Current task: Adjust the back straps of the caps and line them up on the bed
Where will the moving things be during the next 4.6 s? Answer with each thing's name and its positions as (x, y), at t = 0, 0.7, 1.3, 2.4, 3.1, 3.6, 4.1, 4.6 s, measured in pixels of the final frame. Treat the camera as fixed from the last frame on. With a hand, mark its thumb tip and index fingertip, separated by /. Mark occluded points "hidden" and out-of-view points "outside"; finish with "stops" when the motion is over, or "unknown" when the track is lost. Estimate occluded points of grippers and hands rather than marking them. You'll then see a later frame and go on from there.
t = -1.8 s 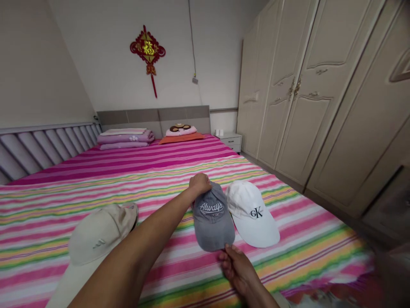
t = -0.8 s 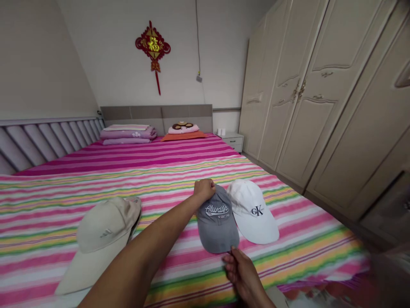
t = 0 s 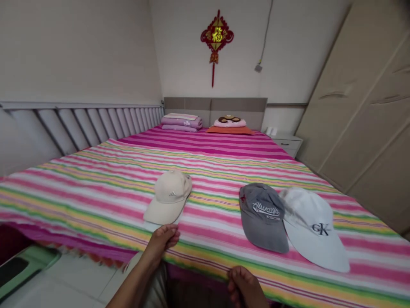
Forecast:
beige cap: (169, 195) (168, 198) (169, 190) (217, 248) (223, 271) (228, 279) (223, 293) (206, 297)
left hand: (177, 229)/(176, 228) (152, 225)/(153, 224) (151, 206)/(151, 208) (186, 250)/(195, 246) (178, 244)/(192, 228) (190, 242)/(197, 227) (205, 231)/(207, 230) (218, 232)/(218, 241)
right hand: (230, 266)/(231, 277) (209, 280)/(215, 289) (210, 281)/(215, 291) (246, 231)/(237, 223) (259, 271)/(244, 237) (261, 283)/(252, 262) (275, 285)/(261, 270) (271, 242)/(266, 260)

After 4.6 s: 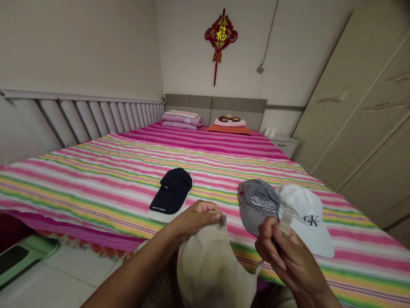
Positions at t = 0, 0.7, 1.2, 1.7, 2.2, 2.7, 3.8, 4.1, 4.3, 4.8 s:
beige cap: (211, 269) (218, 273) (213, 268) (211, 274) (211, 275) (212, 276) (213, 277) (213, 277) (213, 278) (216, 280)
left hand: (223, 215)/(223, 223) (234, 237)/(234, 223) (209, 219)/(209, 209) (212, 224)/(213, 215) (211, 226)/(213, 216) (216, 231)/(217, 219) (219, 233)/(216, 220) (219, 234)/(216, 220) (219, 235)/(216, 221) (221, 236)/(219, 223)
right hand: (269, 222)/(265, 236) (234, 221)/(239, 232) (267, 196)/(256, 200) (239, 219)/(242, 236) (234, 225)/(239, 240) (228, 229)/(231, 241) (226, 224)/(232, 236) (224, 225)/(230, 237) (226, 225)/(232, 237) (223, 228)/(232, 238)

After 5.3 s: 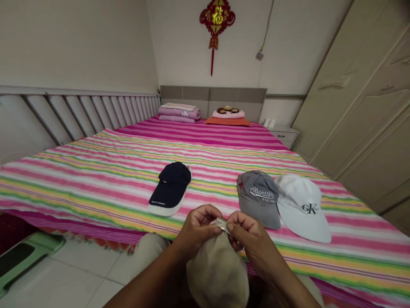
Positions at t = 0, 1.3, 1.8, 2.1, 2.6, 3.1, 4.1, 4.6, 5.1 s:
beige cap: (217, 272) (216, 272) (216, 273) (217, 274) (218, 273) (218, 273) (217, 279) (213, 283) (218, 281)
left hand: (221, 230)/(219, 217) (220, 235)/(221, 223) (216, 230)/(216, 221) (219, 232)/(219, 222) (218, 230)/(217, 219) (214, 229)/(216, 221) (222, 235)/(224, 232) (221, 243)/(221, 246) (215, 240)/(220, 244)
right hand: (225, 223)/(230, 231) (225, 225)/(234, 235) (230, 225)/(234, 238) (228, 227)/(234, 236) (222, 231)/(233, 234) (228, 234)/(231, 243) (234, 249)/(240, 256) (236, 257)/(234, 263) (236, 249)/(237, 254)

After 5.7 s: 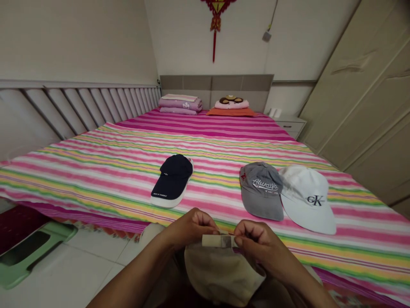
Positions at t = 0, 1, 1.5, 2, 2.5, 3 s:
beige cap: (222, 273) (222, 274) (223, 274) (224, 273) (225, 272) (221, 257)
left hand: (220, 232)/(218, 237) (224, 232)/(218, 241) (226, 233)/(217, 240) (218, 212)/(221, 234) (230, 232)/(221, 237) (202, 198)/(203, 202)
right hand: (232, 234)/(239, 243) (231, 236)/(236, 241) (231, 233)/(239, 240) (231, 233)/(239, 238) (229, 230)/(239, 237) (251, 227)/(239, 226)

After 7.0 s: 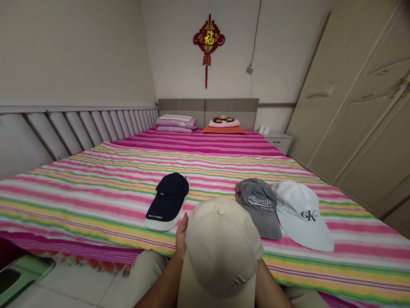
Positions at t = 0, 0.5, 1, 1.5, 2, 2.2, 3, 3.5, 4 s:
beige cap: hidden (227, 252) (213, 232) (222, 192) (223, 191) (223, 192) (224, 196) (224, 195) (217, 197)

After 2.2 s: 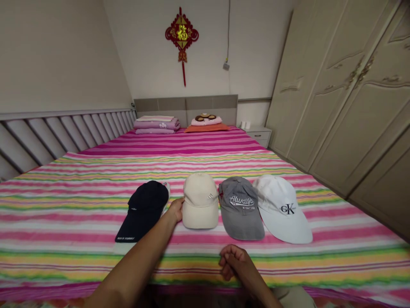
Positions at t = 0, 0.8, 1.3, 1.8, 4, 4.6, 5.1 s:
beige cap: (201, 199) (201, 205) (197, 206) (188, 211) stops
navy cap: (144, 210) (144, 210) (144, 210) (144, 210) hidden (123, 195) (163, 221)
left hand: (187, 195)/(191, 196) (186, 199)/(189, 200) (186, 222)/(185, 214) (134, 253)/(135, 253) unknown
right hand: (224, 252)/(222, 256) (223, 252)/(223, 256) (223, 253)/(223, 256) (223, 255)/(223, 256) (224, 255)/(223, 256) (224, 255)/(224, 257) (197, 253)/(188, 234)

